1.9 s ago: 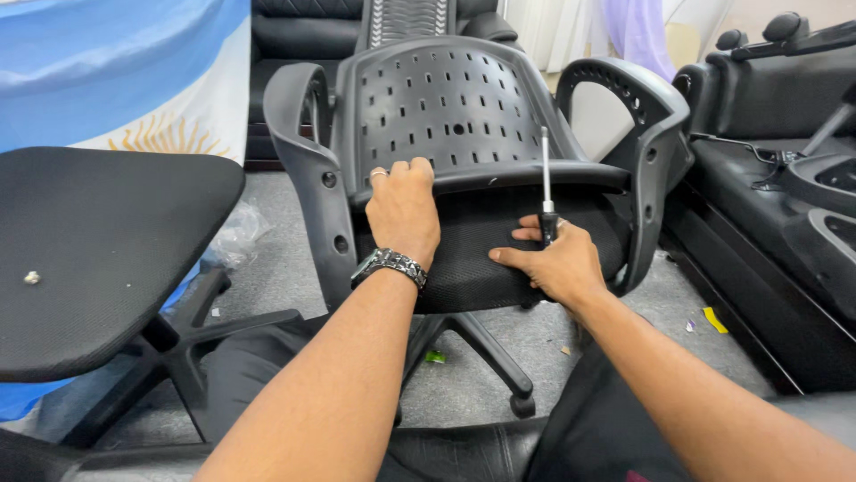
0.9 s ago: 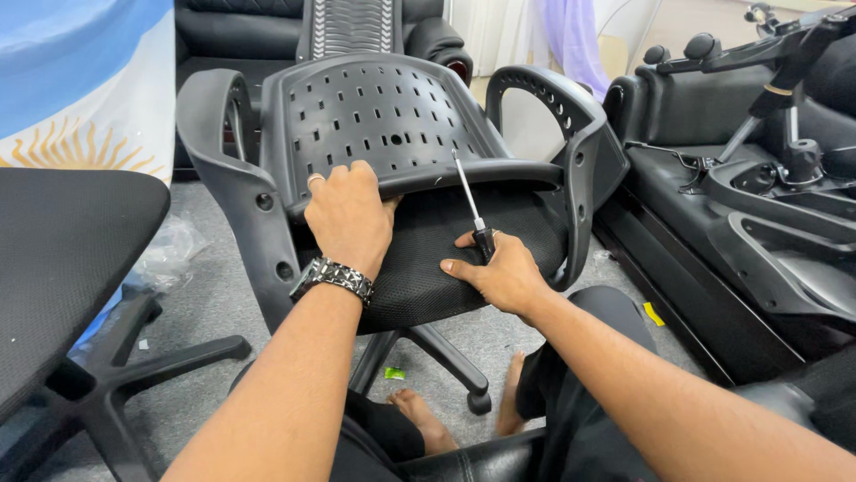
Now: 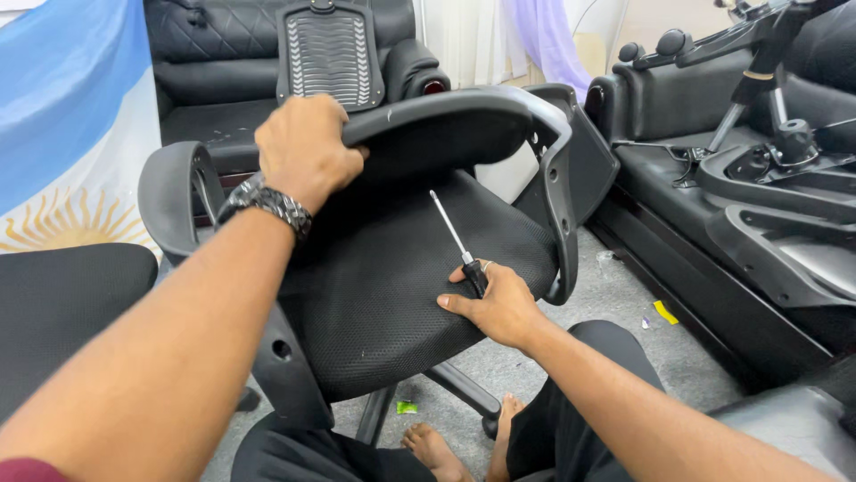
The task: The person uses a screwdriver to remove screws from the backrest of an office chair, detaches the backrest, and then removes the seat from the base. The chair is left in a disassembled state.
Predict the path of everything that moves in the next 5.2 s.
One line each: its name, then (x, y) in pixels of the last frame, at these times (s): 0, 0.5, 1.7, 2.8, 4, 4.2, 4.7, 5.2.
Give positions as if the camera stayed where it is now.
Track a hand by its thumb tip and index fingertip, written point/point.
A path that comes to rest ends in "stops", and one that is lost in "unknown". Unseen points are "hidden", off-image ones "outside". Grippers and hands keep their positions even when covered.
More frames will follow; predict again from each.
black-handled screwdriver: (471, 266) (484, 259) (793, 262) (773, 283) (812, 300) (806, 288) (740, 239) (625, 220)
black perforated chair backrest: (415, 134) (292, 55) hidden (767, 281) (757, 289) (754, 297) (730, 417) (730, 417)
black office chair with loop armrests: (401, 268) (387, 263) (347, 257) stops
left hand: (359, 157)/(339, 133) outside (776, 140)/(735, 152) (715, 328)/(703, 324) (742, 368)/(693, 369) (732, 380)/(689, 358) (687, 253)/(710, 274) (592, 263)/(576, 290)
right hand: (441, 301)/(459, 283) (453, 273)/(460, 281) (765, 240)/(760, 272) (729, 289)/(744, 312) (778, 289)/(793, 316) (783, 293)/(798, 299) (724, 225)/(710, 244) (603, 211)/(602, 231)

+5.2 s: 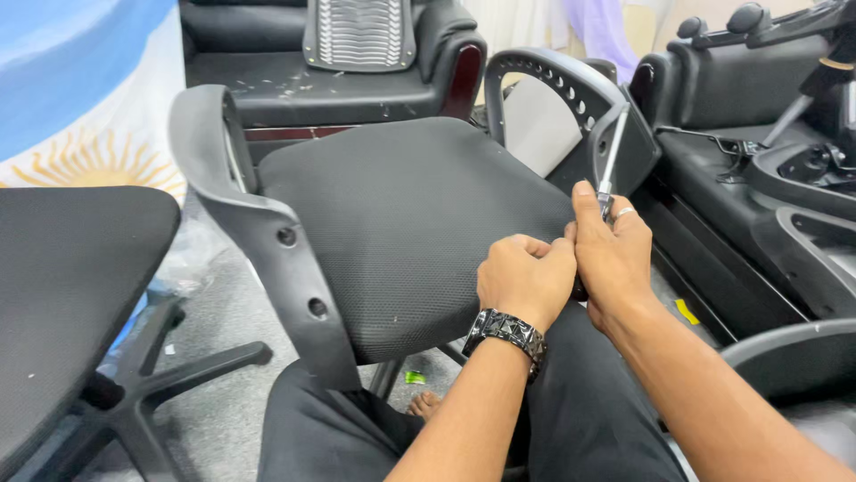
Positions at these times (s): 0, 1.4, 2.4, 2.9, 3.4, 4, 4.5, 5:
black-handled screwdriver: (603, 197) (597, 216) (613, 249) (598, 213) (566, 218) (620, 190) (633, 105) (611, 98)
black office chair with loop armrests: (408, 228) (407, 229) (390, 208) (415, 203) (428, 205) (416, 213) (430, 219) (429, 217)
left hand: (568, 236)/(555, 263) (295, 250)/(230, 227) (284, 197)/(264, 198) (393, 149)/(235, 145) (323, 152)/(291, 155) (261, 149)/(265, 153) (277, 152)/(269, 156) (257, 159)/(237, 160)
right hand: (583, 188)/(582, 207) (555, 220)/(580, 234) (589, 223)/(577, 253) (585, 186)/(565, 219) (525, 219)/(529, 231) (580, 196)/(584, 205) (605, 116)/(629, 135) (576, 101)/(594, 124)

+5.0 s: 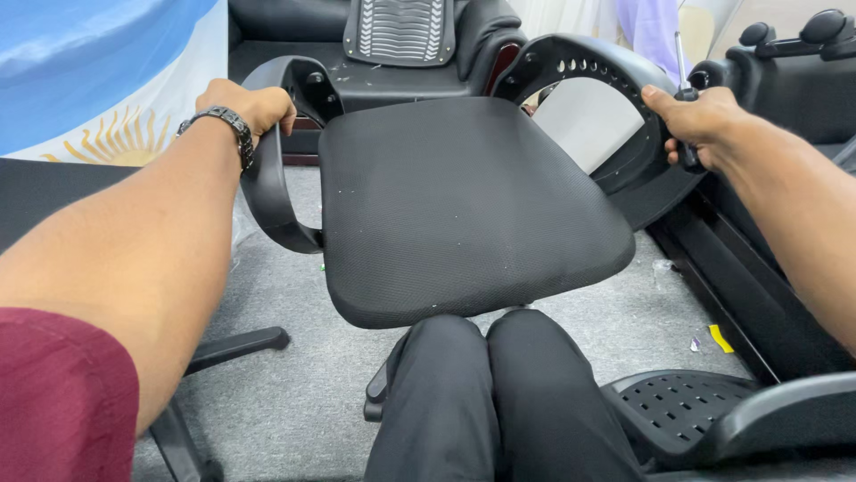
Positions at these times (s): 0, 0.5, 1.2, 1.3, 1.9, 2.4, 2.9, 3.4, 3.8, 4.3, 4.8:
black-handled screwdriver: (686, 94) (692, 117) (753, 216) (756, 221) (787, 107) (779, 128) (772, 84) (762, 124) (753, 159) (741, 206) outside
black office chair with loop armrests: (465, 208) (457, 209) (478, 195) (475, 190) (485, 194) (473, 203) (468, 195) (463, 193) (462, 202) (480, 254) (497, 266)
left hand: (286, 126)/(264, 125) (287, 128)/(262, 123) (273, 214)/(232, 204) (277, 226)/(235, 216) (293, 156)/(235, 178) (318, 78)/(288, 104) (307, 58)/(283, 117) (327, 83)/(296, 97) (339, 80)/(315, 96) (323, 180)/(299, 212) (130, 281)/(204, 301)
right hand: (645, 94)/(660, 122) (649, 109)/(662, 142) (682, 221)/(716, 259) (682, 232)/(721, 266) (704, 146)/(764, 169) (709, 148)/(761, 179) (675, 47)/(707, 86) (648, 68)/(663, 114) (649, 92)/(653, 134) (686, 205)/(726, 269) (836, 292)/(778, 375)

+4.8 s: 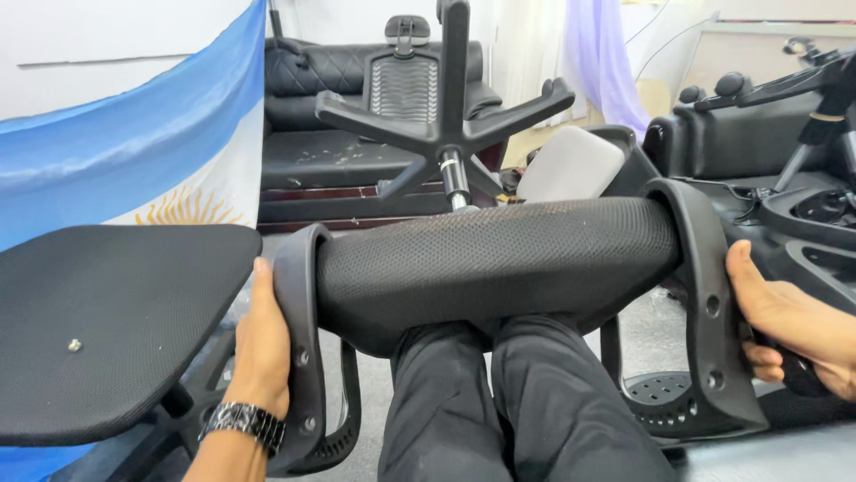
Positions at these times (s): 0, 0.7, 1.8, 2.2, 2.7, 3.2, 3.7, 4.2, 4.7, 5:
black-handled screwdriver: (789, 361) (825, 353) (680, 291) (651, 328) (657, 340) (674, 306) (682, 283) (642, 244) (655, 247) (558, 265)
black office chair with loop armrests: (492, 261) (544, 349) (555, 406) (555, 415) (570, 400) (567, 402) (552, 410) stops
left hand: (257, 266)/(287, 294) (246, 391)/(281, 394) (302, 327)/(301, 358) (547, 236)/(510, 221) (593, 215)/(532, 197) (577, 219)/(567, 215) (455, 227)/(482, 246) (485, 288)/(488, 275) (457, 282)/(466, 288) (360, 267)/(428, 276)
right hand: (735, 258)/(717, 331) (782, 354)/(761, 414) (637, 328)/(675, 329) (619, 367)/(649, 359) (618, 375)/(653, 388) (643, 302)/(643, 331) (703, 312)/(656, 293) (662, 279)/(646, 237) (740, 296)/(683, 231) (645, 265)/(624, 212)

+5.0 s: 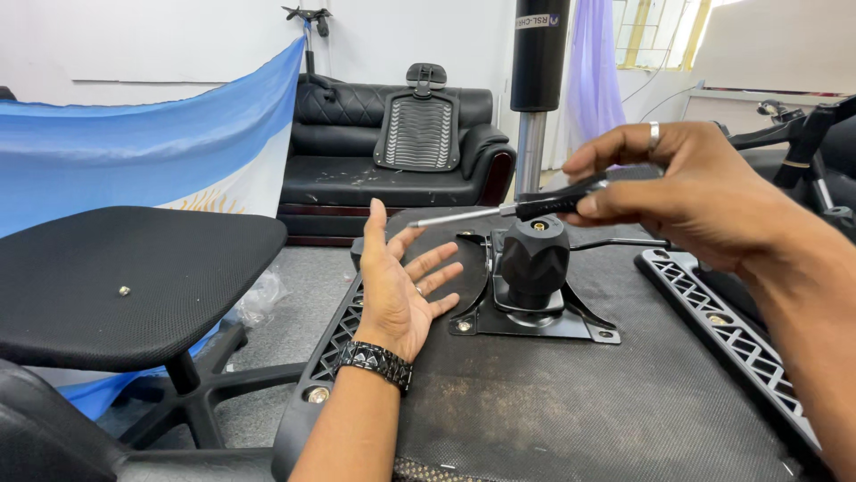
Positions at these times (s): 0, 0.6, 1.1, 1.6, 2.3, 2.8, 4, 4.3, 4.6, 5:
black-handled screwdriver: (532, 206) (476, 225) (477, 225) (477, 231) (475, 230) (468, 234) (466, 236) (467, 234) (461, 230) (464, 215)
left hand: (384, 216)/(434, 236) (455, 284)/(454, 283) (472, 273)/(465, 273) (481, 286)/(471, 286) (452, 287)/(462, 297) (464, 299)/(465, 298) (475, 302)/(468, 299) (495, 250)/(489, 243) (503, 209)/(490, 232) (497, 209)/(499, 230)
right hand: (591, 198)/(579, 168) (470, 180)/(488, 120) (470, 171)/(492, 103) (468, 186)/(489, 112) (462, 189)/(486, 113) (450, 197)/(468, 124) (448, 181)/(462, 142) (445, 145)/(465, 154) (431, 144)/(457, 162) (446, 138)/(454, 151)

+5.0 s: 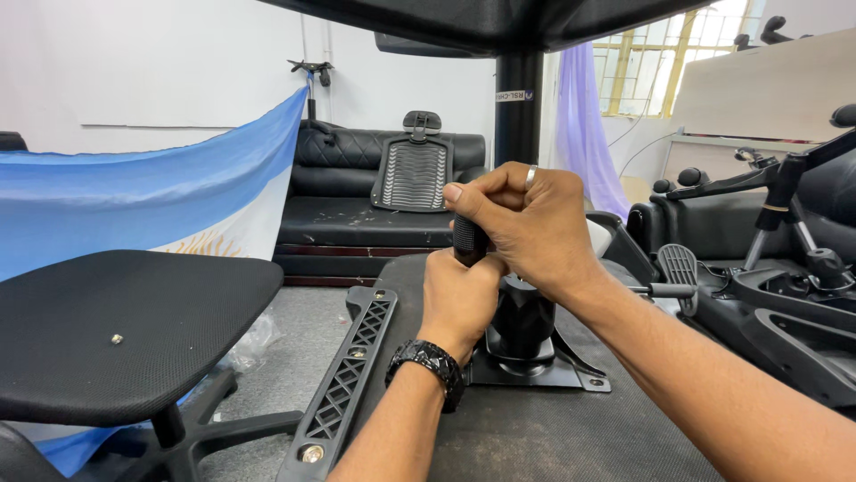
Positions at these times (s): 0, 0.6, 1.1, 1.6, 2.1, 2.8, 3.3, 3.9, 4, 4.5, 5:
black-handled screwdriver: (469, 262) (484, 259) (482, 298) (476, 297) (481, 285) (475, 288) (472, 279) (470, 281) (473, 284) (470, 281) (471, 277)
left hand: (501, 256)/(502, 276) (511, 250)/(504, 265) (510, 294)/(503, 333) (502, 288)/(493, 336) (479, 325)/(476, 320) (484, 340)/(487, 336) (484, 336)/(479, 328) (486, 337)/(475, 336) (487, 336)/(476, 336) (480, 333)/(475, 328) (478, 338)/(474, 334)
right hand: (454, 192)/(461, 203) (445, 177)/(462, 212) (474, 154)/(482, 215) (450, 163)/(466, 217) (445, 174)/(478, 216) (468, 160)/(473, 213) (451, 160)/(454, 210) (438, 166)/(450, 212) (450, 177)/(456, 209) (453, 227)/(466, 191) (462, 223)/(467, 185)

